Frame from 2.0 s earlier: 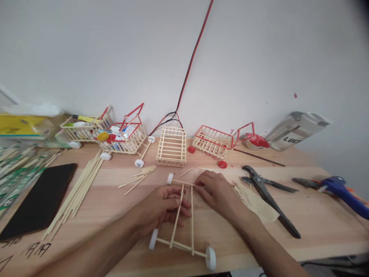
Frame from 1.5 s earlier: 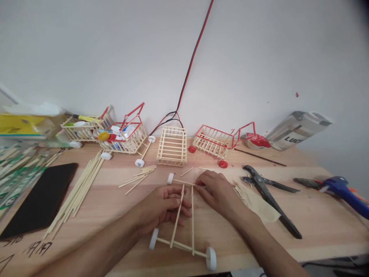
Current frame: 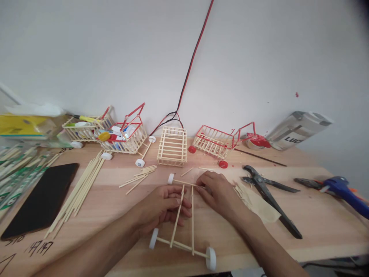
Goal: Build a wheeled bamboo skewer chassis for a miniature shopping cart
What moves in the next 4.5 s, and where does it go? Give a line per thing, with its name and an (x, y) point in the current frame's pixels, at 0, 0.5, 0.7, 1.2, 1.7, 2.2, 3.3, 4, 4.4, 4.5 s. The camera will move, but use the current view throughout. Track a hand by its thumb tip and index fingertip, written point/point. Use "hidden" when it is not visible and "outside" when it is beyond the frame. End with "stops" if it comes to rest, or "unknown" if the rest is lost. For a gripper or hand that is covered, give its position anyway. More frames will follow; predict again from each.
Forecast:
skewer axle with two small white wheels: (190, 184) (190, 184) (190, 184) (190, 185) (190, 186) (192, 186) (195, 183) (200, 183) stops
left hand: (188, 201)/(190, 193) (188, 201)/(190, 193) (188, 201)/(190, 193) (188, 201)/(190, 193) (189, 204)/(192, 195) (189, 204)/(192, 196) (193, 199)/(195, 193) (194, 200)/(197, 192) (196, 198)/(199, 193) (196, 197)/(199, 192)

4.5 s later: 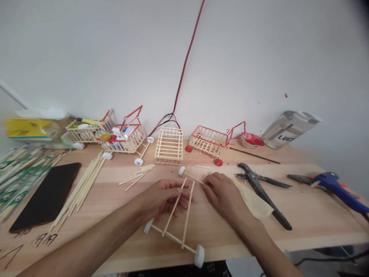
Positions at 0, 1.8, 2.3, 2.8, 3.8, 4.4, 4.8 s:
blue hot glue gun: (332, 183) (325, 180) (314, 174) (297, 164) (216, 178) stops
left hand: (190, 190)/(193, 187) (181, 191)/(185, 187) (182, 192)/(186, 189) (181, 189)/(186, 192) (181, 190)/(184, 196) stops
right hand: (204, 184)/(205, 188) (303, 181)/(320, 188) unknown

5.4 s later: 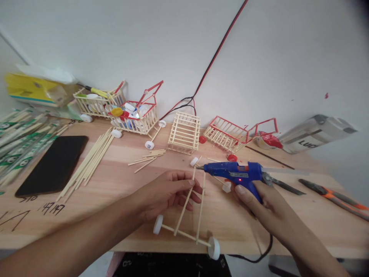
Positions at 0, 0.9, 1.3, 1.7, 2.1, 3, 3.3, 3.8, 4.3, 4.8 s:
blue hot glue gun: (239, 174) (240, 175) (239, 175) (250, 176) (255, 182) stops
right hand: (236, 186)/(238, 197) (235, 187)/(238, 197) (234, 186)/(233, 192) (244, 190)/(248, 204) (249, 194)/(253, 209) (244, 193)/(254, 209) (245, 194)/(256, 211) (246, 196)/(246, 203) (245, 195)/(258, 213) (246, 196)/(252, 209)

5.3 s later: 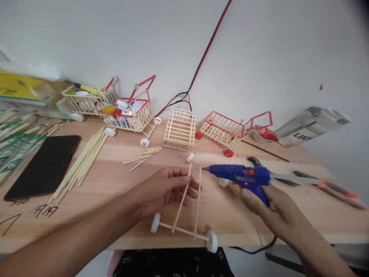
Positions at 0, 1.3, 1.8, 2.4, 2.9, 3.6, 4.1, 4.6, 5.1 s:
skewer axle with two small white wheels: (207, 170) (207, 170) (207, 170) (207, 170) (207, 170) (198, 165) stops
blue hot glue gun: (245, 176) (246, 178) (262, 176) (331, 182) (334, 184) stops
right hand: (240, 190)/(241, 197) (240, 193)/(236, 193) (259, 187)/(257, 172) (324, 180)/(336, 190) (278, 181)/(276, 170) (215, 173)/(214, 174) (215, 174)/(212, 173) stops

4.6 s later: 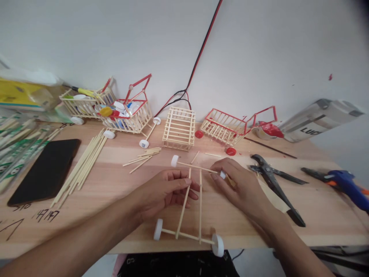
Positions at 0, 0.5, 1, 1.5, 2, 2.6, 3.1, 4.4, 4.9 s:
bamboo skewer chassis frame with two large white wheels: (191, 220) (191, 220) (191, 219) (191, 218) (191, 218) (191, 218) (191, 218) (194, 213) (191, 210)
skewer axle with two small white wheels: (198, 168) (198, 167) (197, 168) (195, 168) (193, 169) (192, 170) (192, 169) (189, 167) (184, 165)
left hand: (196, 181)/(198, 185) (196, 180)/(198, 185) (197, 183)/(199, 185) (195, 182)/(196, 183) (187, 177)/(189, 186) (182, 168)/(183, 169) (181, 168)/(181, 169) (169, 170)/(177, 168) (166, 171)/(172, 170)
right hand: (216, 175)/(213, 174) (215, 175)/(212, 175) (215, 175)/(211, 175) (211, 175)/(208, 175) (208, 175)/(205, 176) (206, 175)/(203, 175) (219, 189)/(217, 190) (210, 229)/(196, 220) (206, 236)/(194, 217)

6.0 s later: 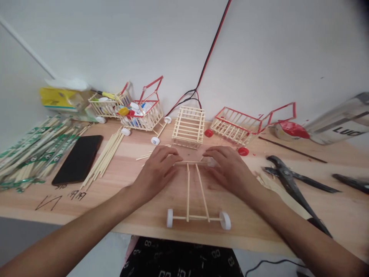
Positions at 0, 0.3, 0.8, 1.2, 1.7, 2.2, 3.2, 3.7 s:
left hand: (175, 166)/(183, 161) (177, 165)/(182, 165) (179, 164)/(185, 160) (179, 162)/(190, 157) (181, 165)/(187, 161) (182, 164)/(186, 163) (177, 162)/(187, 156) (174, 160)/(184, 157)
right hand: (210, 166)/(204, 158) (209, 167)/(205, 159) (206, 168)/(204, 156) (210, 165)/(207, 158) (203, 174)/(194, 175) (201, 172)/(193, 172) (203, 171)/(195, 174) (204, 172)/(193, 172)

